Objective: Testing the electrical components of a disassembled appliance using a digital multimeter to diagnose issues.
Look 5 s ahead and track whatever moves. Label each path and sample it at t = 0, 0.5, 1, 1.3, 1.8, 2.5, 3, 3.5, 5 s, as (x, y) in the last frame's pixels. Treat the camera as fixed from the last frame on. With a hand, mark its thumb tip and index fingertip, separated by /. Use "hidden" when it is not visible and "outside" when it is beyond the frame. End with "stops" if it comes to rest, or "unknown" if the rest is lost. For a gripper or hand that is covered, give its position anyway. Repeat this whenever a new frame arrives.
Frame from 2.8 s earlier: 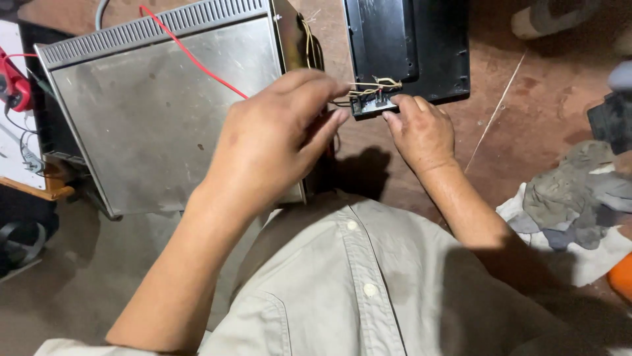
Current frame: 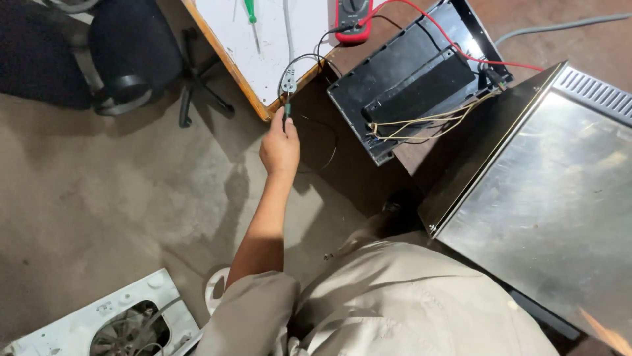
black multimeter probe: (287, 111) (291, 102) (279, 99) (272, 97) (276, 99) (273, 99) (270, 98) (269, 100) (282, 113)

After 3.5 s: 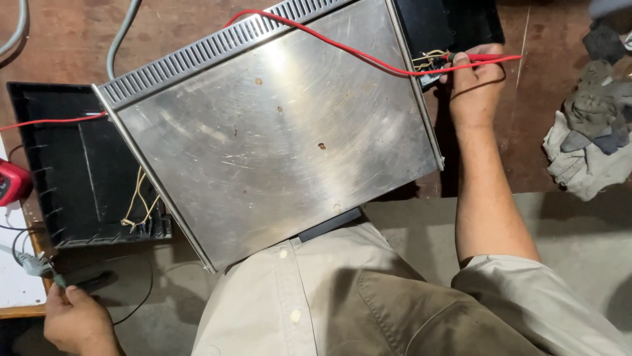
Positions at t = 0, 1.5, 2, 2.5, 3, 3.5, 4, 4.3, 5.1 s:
red multimeter probe: (476, 58) hidden (211, 233) (139, 264) (159, 252) (186, 235) (182, 233) (179, 234) (167, 236)
black multimeter probe: (59, 281) (82, 275) (59, 286) (64, 287) (61, 290) (55, 292) (52, 297) (50, 298) (56, 294)
left hand: (69, 288)/(59, 283) (89, 283)/(79, 274) (61, 302)/(57, 282) (66, 306)/(63, 283) (61, 310)/(59, 286) (55, 313)/(55, 291) (49, 314)/(52, 294) (49, 315)/(50, 296) (56, 310)/(54, 292)

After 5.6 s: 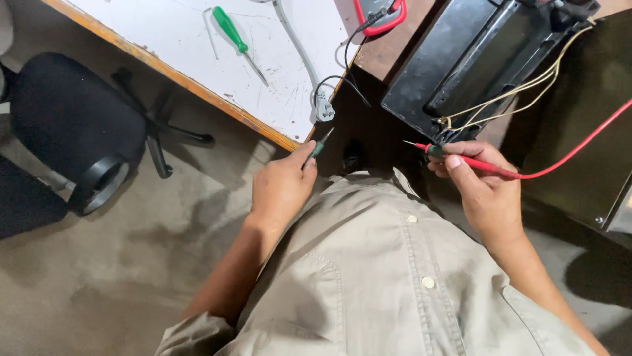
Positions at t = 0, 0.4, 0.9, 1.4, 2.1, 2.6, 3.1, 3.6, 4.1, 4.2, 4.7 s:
red multimeter probe: (464, 159) (448, 164) (453, 168) (491, 168) (485, 170) (486, 173) (513, 172) (602, 204) outside outside outside
black multimeter probe: (315, 151) (364, 165) (370, 166) (308, 115) (337, 117) (274, 91) (316, 144) (236, 139) (186, 108) (207, 110) (236, 112)
grey power plug with cord: (324, 110) (324, 110) (324, 110) (324, 110) (324, 110) (267, 88) (269, 93) stops
left hand: (309, 163)/(314, 143) (351, 177)/(361, 159) (358, 179)/(366, 160) (323, 133)/(303, 117) (342, 130)/(323, 100) (271, 110)/(258, 80) (313, 158)/(316, 157) (258, 153)/(264, 151) (206, 109)/(217, 109) (226, 111)/(232, 113) (251, 115)/(258, 113)
right hand: (450, 158)/(445, 151) (428, 164)/(425, 152) (431, 166)/(428, 155) (481, 164)/(474, 160) (474, 168)/(468, 162) (477, 169)/(470, 164) (504, 164)/(495, 174) (617, 188)/(588, 201) outside outside outside/(624, 154)

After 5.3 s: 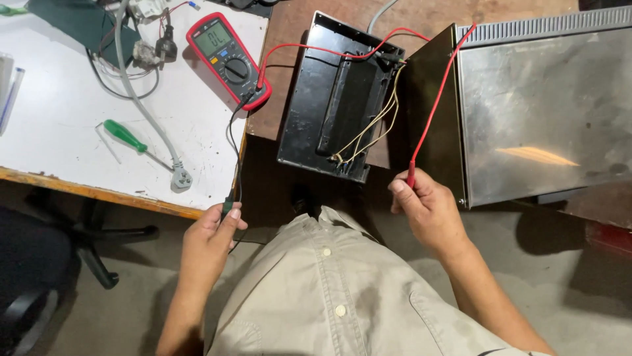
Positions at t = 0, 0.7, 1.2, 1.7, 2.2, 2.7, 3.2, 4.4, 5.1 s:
red multimeter probe: (410, 181) (395, 175) (384, 174) (379, 169) (376, 167) (431, 154) (582, 125) (4, 216) outside
black multimeter probe: (227, 208) (228, 182) (213, 186) (212, 182) (211, 184) (211, 183) (218, 183) outside outside
left hand: (235, 212)/(241, 206) (235, 188)/(239, 191) (223, 165)/(229, 187) (220, 159)/(230, 186) (219, 158)/(230, 186) (218, 160)/(228, 186) (220, 159)/(233, 188) outside outside
right hand: (395, 181)/(391, 191) (384, 176)/(385, 166) (375, 180)/(375, 173) (377, 178)/(371, 180) (376, 176)/(368, 181) (429, 175)/(406, 173) (576, 144)/(536, 128) outside (259, 191)/(261, 173)

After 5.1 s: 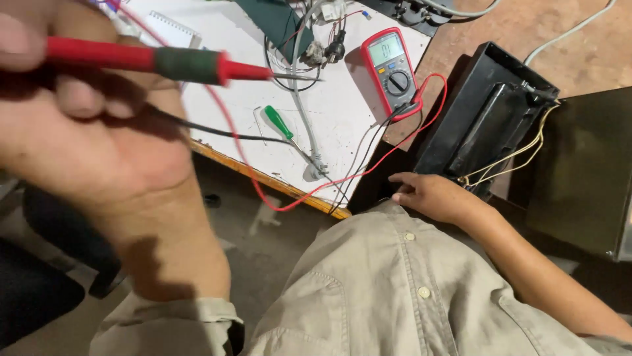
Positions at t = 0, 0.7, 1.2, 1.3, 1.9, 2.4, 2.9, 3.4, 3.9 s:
red multimeter probe: (163, 61) (211, 90) (233, 104) (241, 107) (230, 141) (299, 98) (295, 90) stops
black multimeter probe: (69, 84) (102, 91) (141, 91) (155, 96) (107, 150) (282, 84) (290, 93) (290, 93) hidden
green screwdriver: (285, 132) (285, 132) (285, 132) (285, 132) (285, 132) (284, 130) (282, 128) (232, 98) (210, 90)
metal hex key: (259, 124) (259, 124) (259, 124) (259, 124) (259, 124) (259, 125) (259, 126) (230, 117) (200, 107)
left hand: (24, 26)/(27, 75) (19, 54)/(51, 71) (128, 85)/(167, 80) (140, 87)/(180, 80) (164, 142)/(177, 134) (291, 82)/(291, 81) (281, 152)/(279, 156) (233, 114)/(230, 118) (277, 151)/(264, 142)
right hand: (394, 197)/(389, 180) (353, 213)/(343, 196) (351, 213)/(355, 220) (352, 227)/(360, 232) (381, 118)/(363, 118) (406, 168)/(398, 150) (446, 227)/(436, 213) (452, 231)/(443, 218) (477, 250)/(467, 232)

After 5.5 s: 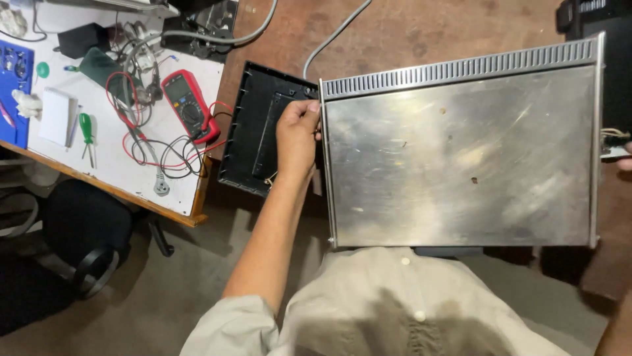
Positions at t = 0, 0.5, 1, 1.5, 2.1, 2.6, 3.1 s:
stainless steel appliance lid: (462, 163) (462, 163) (462, 163) (462, 163) (520, 111) (500, 72) (480, 35)
left hand: (315, 105)/(321, 109) (347, 210)/(325, 181) (345, 248)/(356, 207) (358, 252)/(364, 256) (432, 193)/(380, 99) unknown

